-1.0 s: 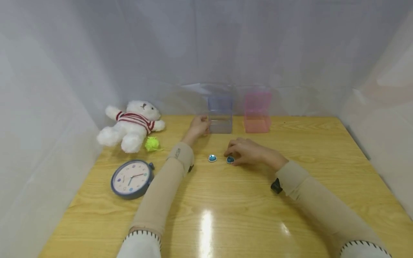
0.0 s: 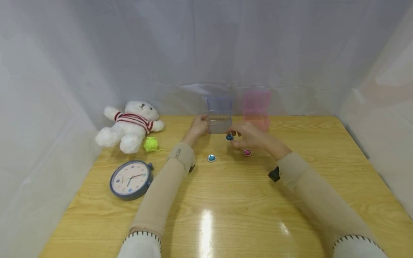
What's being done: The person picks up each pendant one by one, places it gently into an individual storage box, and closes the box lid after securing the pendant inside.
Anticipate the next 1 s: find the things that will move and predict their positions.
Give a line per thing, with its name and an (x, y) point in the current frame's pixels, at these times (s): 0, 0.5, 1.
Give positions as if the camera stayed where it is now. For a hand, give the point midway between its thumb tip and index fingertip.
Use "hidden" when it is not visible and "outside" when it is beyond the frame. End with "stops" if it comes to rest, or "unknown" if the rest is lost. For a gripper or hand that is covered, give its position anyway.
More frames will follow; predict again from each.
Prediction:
blue heart pendant: (230, 137) (225, 121) (220, 118)
right hand: (224, 139) (218, 122) (214, 120)

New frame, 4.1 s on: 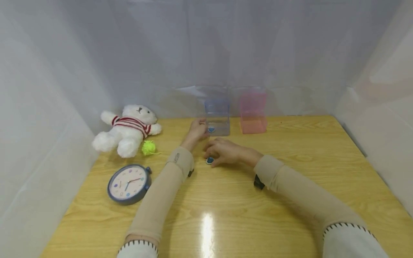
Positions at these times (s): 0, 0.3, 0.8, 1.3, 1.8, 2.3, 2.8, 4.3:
blue heart pendant: (210, 161) (210, 160) (213, 157) (215, 151) (222, 124) (221, 119) (219, 121) (216, 126)
left hand: (201, 123) (201, 123) (202, 123) (202, 123) (201, 124) (200, 123) (200, 123) (197, 115)
right hand: (203, 161) (203, 161) (206, 159) (207, 152) (213, 126) (214, 120) (211, 122) (242, 111)

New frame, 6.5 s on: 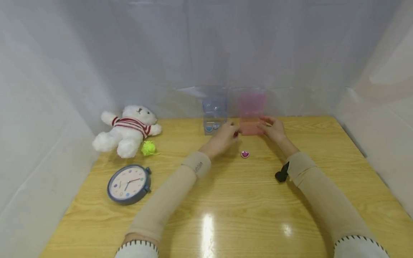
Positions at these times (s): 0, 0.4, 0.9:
pink heart pendant: (236, 134) (235, 124) hidden
left hand: (234, 135) (233, 127) unknown

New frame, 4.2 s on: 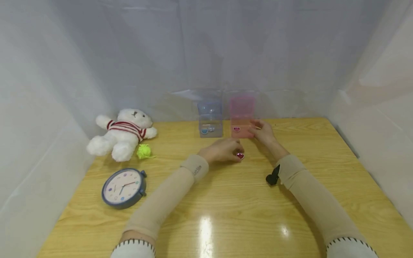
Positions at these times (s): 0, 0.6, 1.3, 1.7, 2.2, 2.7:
pink heart pendant: (240, 155) (240, 150) (242, 128) (242, 123) (244, 123) (247, 122)
left hand: (236, 158) (236, 153) (244, 130) (242, 127) (244, 125) (243, 124)

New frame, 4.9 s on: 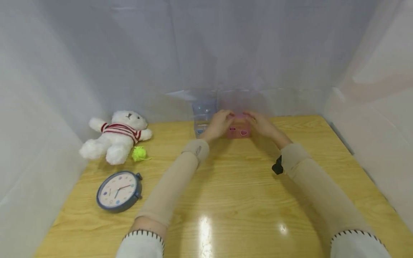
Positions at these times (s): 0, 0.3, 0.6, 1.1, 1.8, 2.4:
left hand: (229, 117) (229, 123) (227, 125) (226, 126) (222, 119) unknown
right hand: (238, 115) (239, 120) (240, 123) (240, 124) (239, 115) unknown

